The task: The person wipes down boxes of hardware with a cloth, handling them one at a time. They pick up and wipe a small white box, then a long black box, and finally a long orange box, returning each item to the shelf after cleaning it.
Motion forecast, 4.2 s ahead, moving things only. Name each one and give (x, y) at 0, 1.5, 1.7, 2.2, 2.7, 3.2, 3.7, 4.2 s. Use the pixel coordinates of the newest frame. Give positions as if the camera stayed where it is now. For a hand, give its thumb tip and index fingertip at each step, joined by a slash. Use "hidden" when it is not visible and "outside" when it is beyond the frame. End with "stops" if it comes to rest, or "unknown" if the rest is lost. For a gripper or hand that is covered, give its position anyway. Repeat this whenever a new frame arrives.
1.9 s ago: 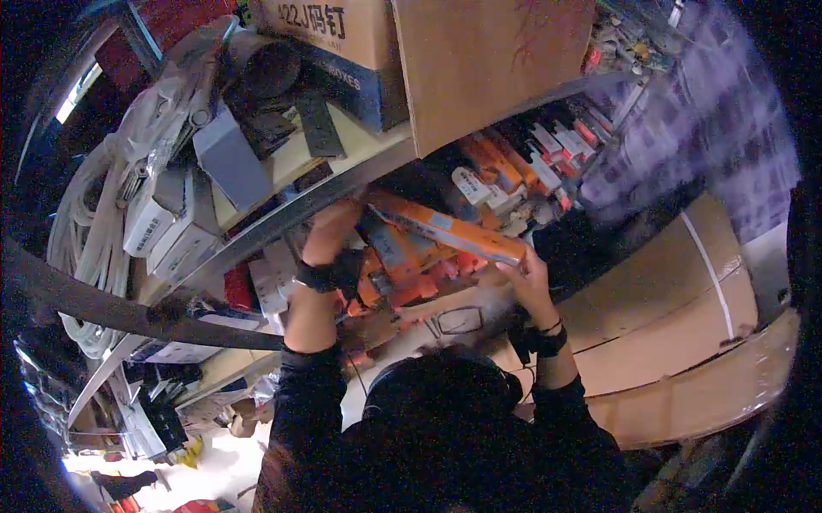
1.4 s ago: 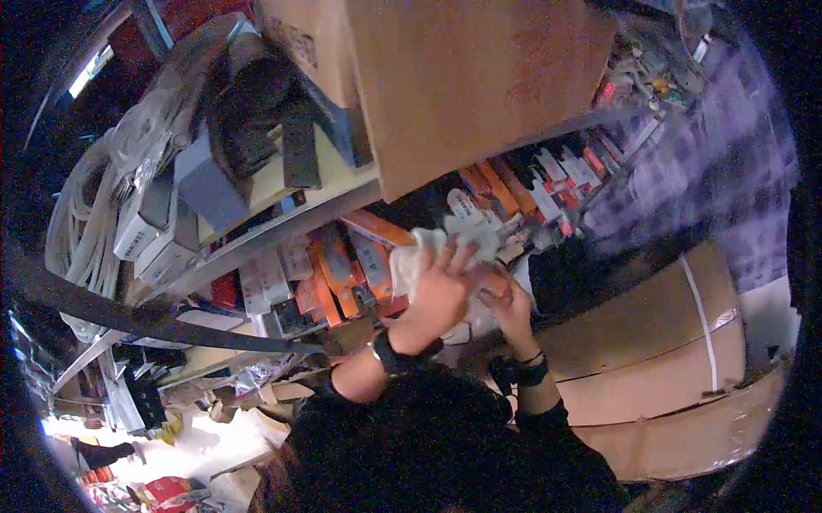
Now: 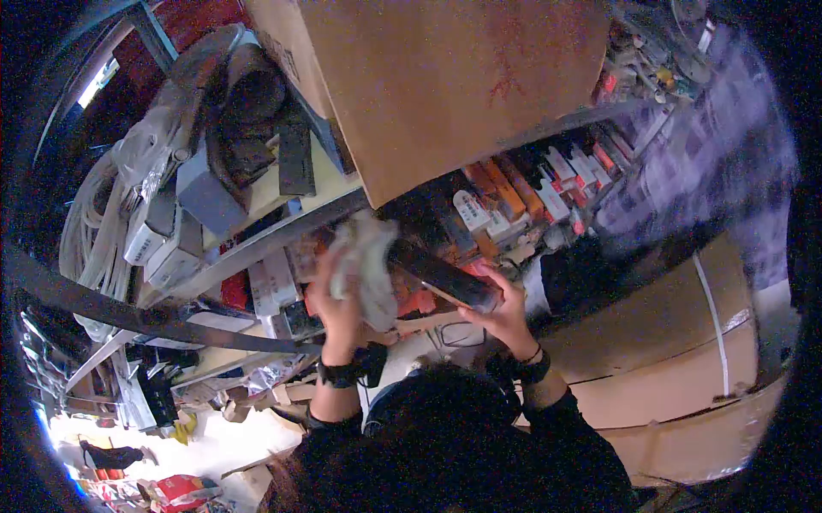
pale cleaning cloth: (366, 267) (314, 317) (321, 315) (310, 311) (299, 299) (297, 300) (304, 304) (302, 305)
long orange and black box: (430, 269) (446, 205) stops
left hand: (353, 271)/(346, 251) (287, 319)/(282, 303) (293, 318)/(286, 302) (317, 318)/(296, 297) (321, 327)/(311, 302) (318, 322)/(297, 300) (318, 330)/(299, 306) (318, 330)/(299, 305)
right hand: (464, 311)/(479, 265) (488, 244)/(498, 249) (448, 229)/(454, 204) (384, 291)/(397, 259) (374, 291)/(385, 250) (364, 285)/(379, 252) (386, 253)/(399, 221) (386, 249)/(400, 218)

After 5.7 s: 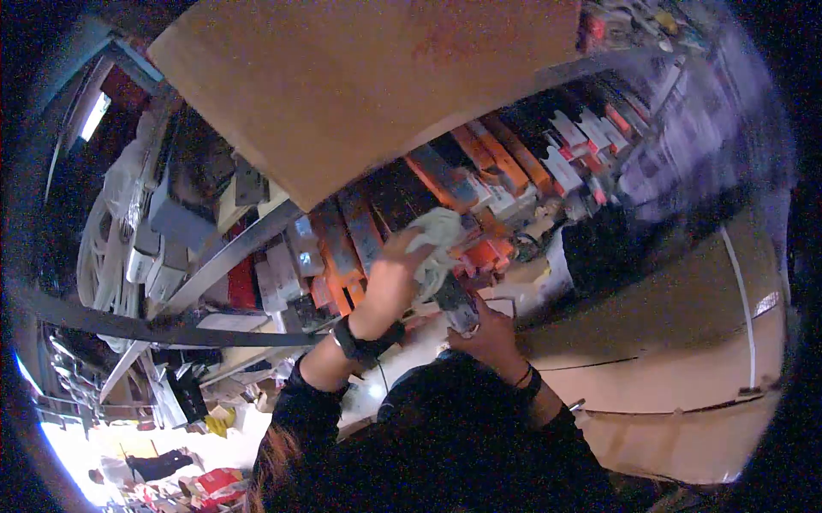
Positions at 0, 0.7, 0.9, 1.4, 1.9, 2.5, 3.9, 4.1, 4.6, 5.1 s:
pale cleaning cloth: (434, 248) (372, 240) (326, 257) (452, 271) (418, 238) (404, 245) (455, 296) (459, 269) (356, 213) (350, 337)
long orange and black box: (421, 254) (424, 256) (415, 256) (415, 245) (425, 254) (429, 254) (418, 244) (421, 241) (413, 259) (388, 224)
left hand: (417, 268)/(429, 242) (358, 244)/(358, 225) (330, 269)/(327, 246) (449, 306)/(459, 273) (397, 259)/(407, 229) (382, 268)/(398, 241) (433, 340)/(447, 315) (444, 315)/(450, 287) (338, 194)/(337, 181) (341, 358)/(337, 339)
right hand: (448, 337)/(472, 287) (451, 329)/(462, 287) (467, 329)/(455, 317) (488, 306)/(461, 307) (485, 314)/(458, 316) (456, 334)/(448, 331) (463, 340)/(454, 331) (486, 302)/(474, 337) (469, 303)/(464, 341) (414, 227)/(433, 243)

